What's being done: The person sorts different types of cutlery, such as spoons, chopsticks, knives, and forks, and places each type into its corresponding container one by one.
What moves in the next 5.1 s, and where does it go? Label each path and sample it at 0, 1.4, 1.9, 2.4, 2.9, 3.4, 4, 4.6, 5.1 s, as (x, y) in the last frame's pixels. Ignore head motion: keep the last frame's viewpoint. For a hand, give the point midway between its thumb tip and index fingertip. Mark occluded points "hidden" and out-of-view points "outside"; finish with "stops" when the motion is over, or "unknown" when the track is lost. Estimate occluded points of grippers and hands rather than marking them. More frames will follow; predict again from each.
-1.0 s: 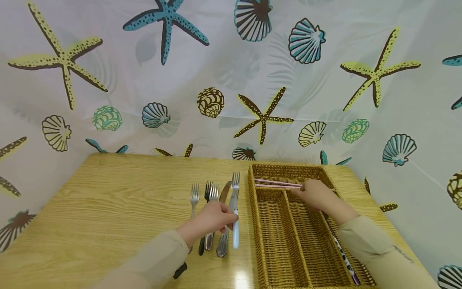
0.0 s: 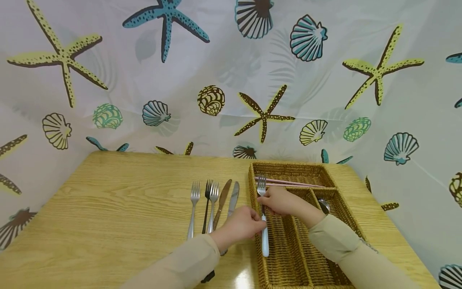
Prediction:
fork with light blue handle: (263, 216) (305, 230) (304, 233) (303, 235) stops
silver fork: (192, 217) (192, 217) (193, 216) (189, 213) (191, 206) (205, 204) (220, 206) (243, 210) (261, 213)
left hand: (262, 224) (193, 221) (195, 220) (192, 218) (195, 211) (209, 209) (223, 210) (247, 214) (264, 218)
right hand: (263, 203) (299, 217) unknown

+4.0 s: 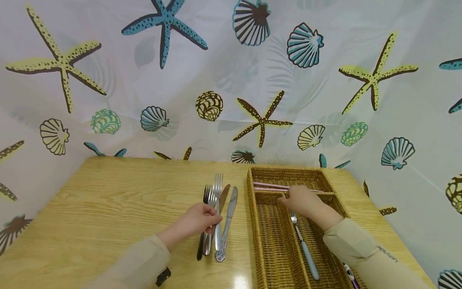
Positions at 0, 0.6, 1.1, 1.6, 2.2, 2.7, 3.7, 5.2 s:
silver fork: (218, 212) (241, 216) (259, 219) (263, 220) (292, 223) (303, 234) (301, 238) (304, 242)
shiny silver fork: (210, 222) (210, 222) (210, 222) (210, 222) (210, 222) (210, 222) (211, 218) (233, 215)
left hand: (222, 216) (245, 220) (262, 224) (256, 222) (209, 216) (210, 219) (210, 219) (233, 215)
right hand: (283, 200) (267, 198) (260, 206) (264, 208) (288, 211) (297, 223) (296, 223) (272, 201)

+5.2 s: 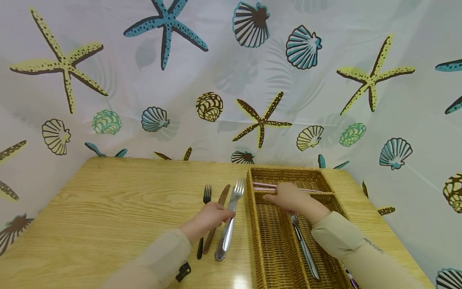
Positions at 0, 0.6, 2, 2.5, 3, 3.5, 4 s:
shiny silver fork: (233, 214) (248, 216) (296, 225) (303, 234) (301, 236) (304, 235) (312, 242)
left hand: (233, 214) (247, 216) (203, 222) (204, 221) (207, 219) stops
right hand: (271, 200) (257, 205) (291, 211) (299, 223) (296, 226) (295, 219) (292, 210)

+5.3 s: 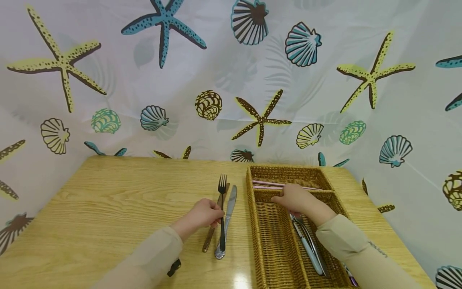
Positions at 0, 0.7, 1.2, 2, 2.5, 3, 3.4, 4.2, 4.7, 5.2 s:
black fork: (222, 213) (240, 217) (256, 220) (282, 221) (303, 233) (300, 240) stops
copper knife: (217, 217) (217, 217) (217, 217) (217, 217) (217, 217) (217, 216) (215, 215) (213, 215) (213, 208) (222, 209)
left hand: (225, 212) (243, 216) (257, 219) (214, 222) (212, 228) (217, 229) (215, 229) (214, 226) (216, 220) (225, 221)
right hand: (277, 202) (263, 204) (257, 206) (277, 207) (296, 219) (295, 226) (294, 224) (294, 216) (293, 214) (293, 209)

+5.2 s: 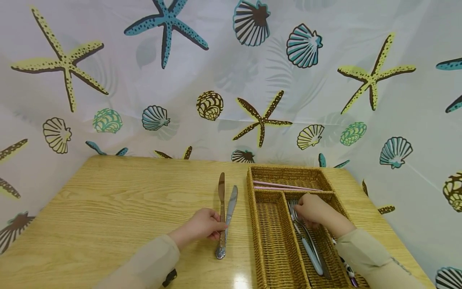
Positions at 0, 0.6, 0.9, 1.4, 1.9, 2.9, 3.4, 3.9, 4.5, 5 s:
copper knife: (222, 210) (239, 208) (253, 209) (263, 213) (272, 218) (268, 245) (267, 253) stops
silver knife with ornate handle: (228, 222) (228, 222) (228, 222) (228, 222) (228, 222) (229, 222) (229, 222) (227, 219) (224, 210) (224, 205)
left hand: (226, 221) (243, 220) (256, 222) (267, 226) (237, 225) (227, 234) (227, 232) (226, 229) (227, 219) (228, 214)
right hand: (294, 210) (280, 204) (269, 202) (265, 209) (272, 214) (267, 238) (266, 235) (266, 219) (268, 216) (265, 215)

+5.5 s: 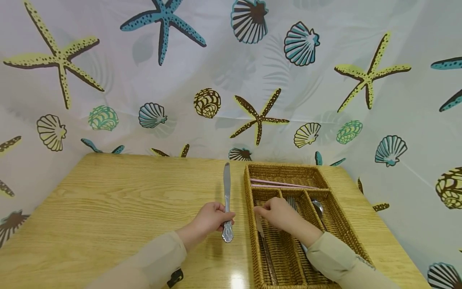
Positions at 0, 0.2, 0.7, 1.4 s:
silver knife with ornate handle: (227, 202) (228, 202) (241, 204) (259, 211)
left hand: (233, 212) (235, 211) (246, 214) (260, 218)
right hand: (261, 211) (260, 211) (253, 203) (259, 205)

